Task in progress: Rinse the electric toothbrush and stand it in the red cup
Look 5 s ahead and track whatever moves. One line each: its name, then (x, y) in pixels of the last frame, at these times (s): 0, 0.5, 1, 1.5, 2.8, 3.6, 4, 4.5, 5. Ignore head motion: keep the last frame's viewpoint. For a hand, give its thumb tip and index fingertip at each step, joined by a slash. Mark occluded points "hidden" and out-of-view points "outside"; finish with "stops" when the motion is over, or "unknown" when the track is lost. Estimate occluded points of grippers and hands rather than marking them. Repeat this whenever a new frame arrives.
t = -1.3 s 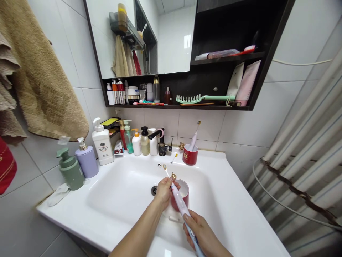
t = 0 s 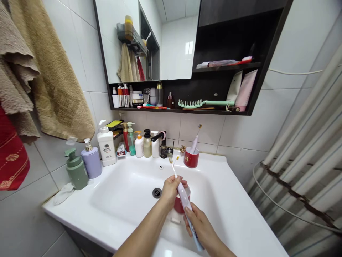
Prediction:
patterned lilac-blue electric toothbrush: (187, 208) (183, 176) (189, 179) (215, 157) (212, 151) stops
plain lilac-blue electric toothbrush: (194, 145) (194, 145) (194, 145) (194, 145) (184, 179) (185, 208) (180, 200) (179, 204) (179, 204)
red cup with gold handle: (180, 202) (184, 203) (189, 202) (217, 177) (211, 164) stops
red cup with gold handle: (191, 158) (191, 158) (191, 158) (191, 158) (183, 196) (182, 191) stops
white toothbrush head, tan bristles: (173, 166) (188, 147) (191, 155) (217, 137) (216, 133) stops
white toothbrush head, tan bristles: (199, 130) (199, 130) (199, 130) (199, 130) (188, 158) (169, 171) (163, 170) stops
left hand: (181, 175)/(181, 178) (179, 199)/(184, 194) (185, 202)/(190, 203) (214, 175)/(219, 177) (184, 199)/(187, 200) (174, 179)/(174, 180) (169, 177)/(167, 179) stops
right hand: (185, 202)/(182, 209) (182, 173)/(182, 170) (188, 179)/(187, 180) (214, 157)/(214, 158) (182, 178)/(182, 178) (179, 199)/(178, 204) (179, 206)/(175, 203) (177, 205)/(174, 207) (178, 205)/(174, 203)

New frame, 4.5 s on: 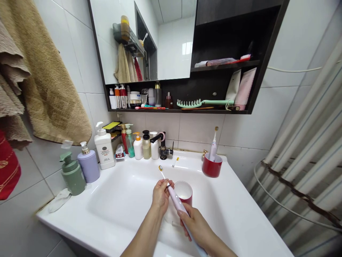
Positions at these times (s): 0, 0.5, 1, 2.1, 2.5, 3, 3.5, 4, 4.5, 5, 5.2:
plain lilac-blue electric toothbrush: (181, 208) (181, 208) (181, 208) (188, 200) (189, 199) (186, 201) (182, 206) (182, 206) (185, 204) stops
white toothbrush head, tan bristles: (162, 173) (162, 173) (162, 174) hidden hidden (176, 159) stops
white toothbrush head, yellow bristles: (176, 162) (176, 162) (176, 162) (176, 162) (178, 160) (170, 169) (164, 171) (164, 171) (169, 172) (171, 170) (170, 169)
left hand: (169, 180)/(167, 181) (168, 180)/(167, 181) (167, 180)/(166, 181) (172, 161)/(172, 163) (177, 163)/(177, 163) (171, 169)/(173, 172) (167, 176)/(167, 176) (169, 176)/(168, 176) (175, 178)/(174, 179) stops
right hand: (179, 210)/(176, 212) (179, 210)/(175, 207) (180, 210)/(176, 213) (186, 200)/(182, 196) (187, 200)/(182, 195) (185, 204)/(181, 198) (182, 212)/(176, 206) (182, 211)/(177, 204) (184, 207)/(179, 202) (183, 204)/(179, 206) (182, 205)/(179, 203)

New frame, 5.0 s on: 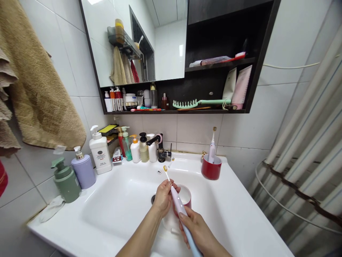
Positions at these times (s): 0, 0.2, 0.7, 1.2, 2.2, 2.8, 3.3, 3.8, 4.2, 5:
patterned lilac-blue electric toothbrush: (212, 153) (212, 153) (212, 153) (212, 153) (212, 153) (212, 153) (212, 153) (203, 172) (197, 186) (166, 179)
plain lilac-blue electric toothbrush: (182, 213) (182, 212) (187, 193) (181, 183) (195, 151) stops
red cup with gold handle: (211, 167) (211, 167) (211, 167) (211, 167) (211, 167) (211, 167) (211, 167) (202, 187) (194, 203) (177, 201)
red cup with gold handle: (183, 199) (183, 199) (183, 199) (183, 207) (193, 163) stops
white toothbrush head, tan bristles: (214, 133) (214, 133) (214, 133) (214, 133) (214, 133) (214, 133) (214, 133) (207, 145) (200, 156) (149, 147)
white toothbrush head, yellow bristles: (167, 173) (167, 173) (184, 150) (179, 158) (200, 132) stops
left hand: (173, 181)/(173, 182) (173, 181)/(173, 182) (173, 183)/(174, 181) (179, 209)/(182, 209) (192, 161)/(196, 161) (199, 162)/(180, 142) (180, 147)/(195, 167) (188, 172)/(191, 185) (195, 180)/(191, 173) (164, 168)/(162, 164)
right hand: (179, 211)/(176, 213) (178, 212)/(175, 209) (183, 184)/(181, 187) (179, 183)/(180, 186) (198, 163)/(199, 157) (200, 160)/(208, 141) (216, 152)/(210, 172) unknown

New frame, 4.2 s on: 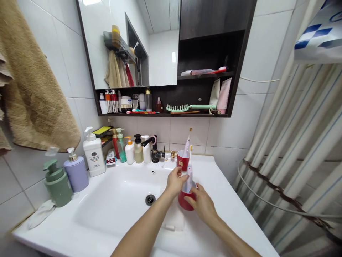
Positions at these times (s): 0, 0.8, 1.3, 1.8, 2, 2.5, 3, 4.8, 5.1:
patterned lilac-blue electric toothbrush: (188, 182) (161, 176) (169, 202) (167, 202) (167, 202) (166, 203) (166, 204) (193, 179) (191, 179)
red cup with gold handle: (186, 198) (170, 197) (173, 193) stops
white toothbrush head, tan bristles: (191, 155) (145, 147) (149, 175) (148, 174) (148, 175) (148, 175) (147, 176) (173, 163) (172, 162)
left hand: (187, 176)/(183, 170) (159, 166)/(157, 163) (158, 179)/(160, 181) (155, 180)/(157, 182) (155, 180)/(156, 183) (155, 180)/(156, 184) (155, 180)/(155, 185) (175, 163)/(175, 168) (172, 161)/(170, 164)
right hand: (188, 196)/(188, 194) (176, 200)/(174, 193) (174, 209)/(173, 215) (170, 210)/(168, 210) (169, 210)/(168, 213) (169, 211)/(168, 215) (170, 212)/(169, 217) (194, 183)/(190, 186) (192, 184)/(189, 188)

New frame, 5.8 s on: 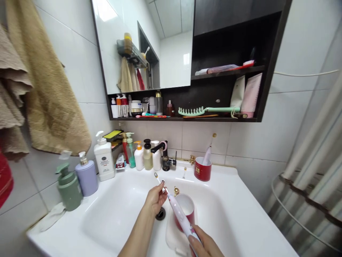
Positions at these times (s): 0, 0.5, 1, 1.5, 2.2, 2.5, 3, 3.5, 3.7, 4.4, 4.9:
patterned lilac-blue electric toothbrush: hidden hidden (178, 223) (179, 221) (182, 221) (182, 222) (181, 226) (185, 191) (183, 192) (225, 175) (230, 163)
red cup with gold handle: (185, 210) (185, 210) (185, 210) (185, 210) (185, 210) (185, 210) (185, 210) (185, 210) (186, 222) (227, 202) (227, 180)
white toothbrush head, tan bristles: (158, 179) (158, 182) (157, 182) (159, 181) (163, 180) (165, 180) (167, 179) (199, 156) (182, 163) (225, 149) (231, 143)
white toothbrush head, yellow bristles: (213, 139) (213, 139) (213, 139) (213, 139) (213, 139) (213, 139) (213, 139) (213, 139) (213, 139) (213, 139) (224, 138)
left hand: (164, 182)/(164, 187) (161, 184)/(161, 187) (161, 183)/(160, 187) (165, 185)/(165, 190) (170, 187)/(173, 193) (172, 187)/(174, 193) (173, 187)/(175, 193) (177, 216)/(181, 209) (180, 222)/(185, 218) (221, 200)/(227, 202) (213, 173)/(216, 167)

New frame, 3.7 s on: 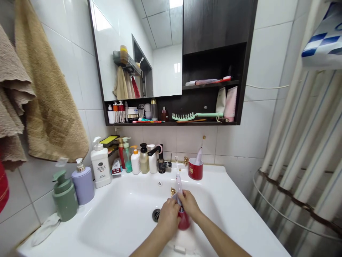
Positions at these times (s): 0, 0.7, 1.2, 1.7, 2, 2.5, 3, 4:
patterned lilac-blue electric toothbrush: (179, 190) (215, 172) (219, 161) (214, 160) stops
plain lilac-blue electric toothbrush: (199, 156) (199, 156) (201, 155) (195, 180) (191, 192) (194, 211) (183, 215) (183, 218)
red cup with gold handle: (183, 218) (217, 195) (217, 176) stops
red cup with gold handle: (195, 169) (195, 169) (200, 169) (192, 195) (189, 215) (186, 209) stops
white toothbrush head, tan bristles: (177, 163) (213, 149) (218, 144) (212, 143) stops
white toothbrush head, yellow bristles: (203, 141) (203, 141) (204, 141) (202, 159) (196, 166) (179, 181) (162, 183) (161, 184)
left hand: (178, 218)/(182, 214) (212, 193)/(217, 194) (204, 171)/(206, 166) (189, 198)/(194, 198) (185, 219)/(189, 216) (183, 195)/(185, 193) (170, 189)/(170, 191) (169, 191)/(170, 191)
right hand: (178, 191)/(177, 195) (212, 174)/(209, 174) (216, 164)/(214, 163) (197, 179)/(197, 177) (190, 185)/(190, 189) (192, 211)/(188, 211) (185, 222)/(182, 224) (185, 225)/(185, 231)

